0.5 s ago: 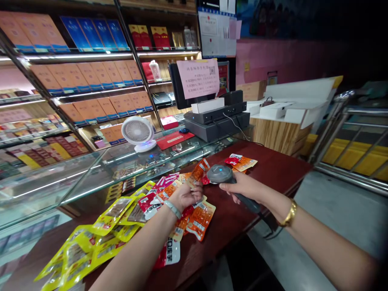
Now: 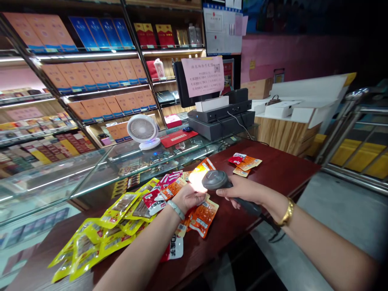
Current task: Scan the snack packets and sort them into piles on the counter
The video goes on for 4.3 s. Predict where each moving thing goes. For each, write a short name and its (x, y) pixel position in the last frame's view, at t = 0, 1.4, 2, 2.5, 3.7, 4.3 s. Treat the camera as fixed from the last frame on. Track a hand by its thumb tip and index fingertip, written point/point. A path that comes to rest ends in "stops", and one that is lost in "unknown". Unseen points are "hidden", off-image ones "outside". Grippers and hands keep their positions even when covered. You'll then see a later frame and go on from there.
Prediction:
gray handheld barcode scanner: (223, 184) (263, 173) (246, 181) (257, 188) (242, 193) (256, 190)
red and white snack packet: (237, 158) hidden (221, 168) (219, 174) hidden hidden
orange snack packet: (247, 164) (247, 164) (247, 164) (247, 164) (225, 179) (219, 185)
right hand: (214, 193)/(223, 196) (253, 175)/(260, 181) (237, 187)/(239, 187) (249, 193)/(255, 197) (236, 201)/(239, 203) (250, 195)/(255, 200)

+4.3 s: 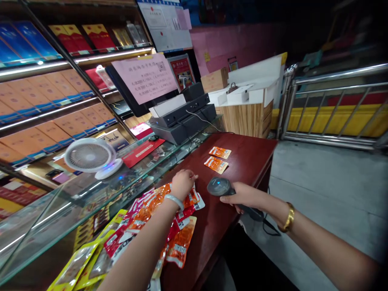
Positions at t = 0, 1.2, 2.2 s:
gray handheld barcode scanner: (226, 191) (218, 195) (238, 174)
orange snack packet: (216, 165) (189, 193) hidden
left hand: (196, 176)/(193, 176) (186, 191)/(184, 180) (222, 158)/(212, 146)
right hand: (219, 200)/(227, 201) (210, 207)/(216, 205) (230, 180)/(237, 182)

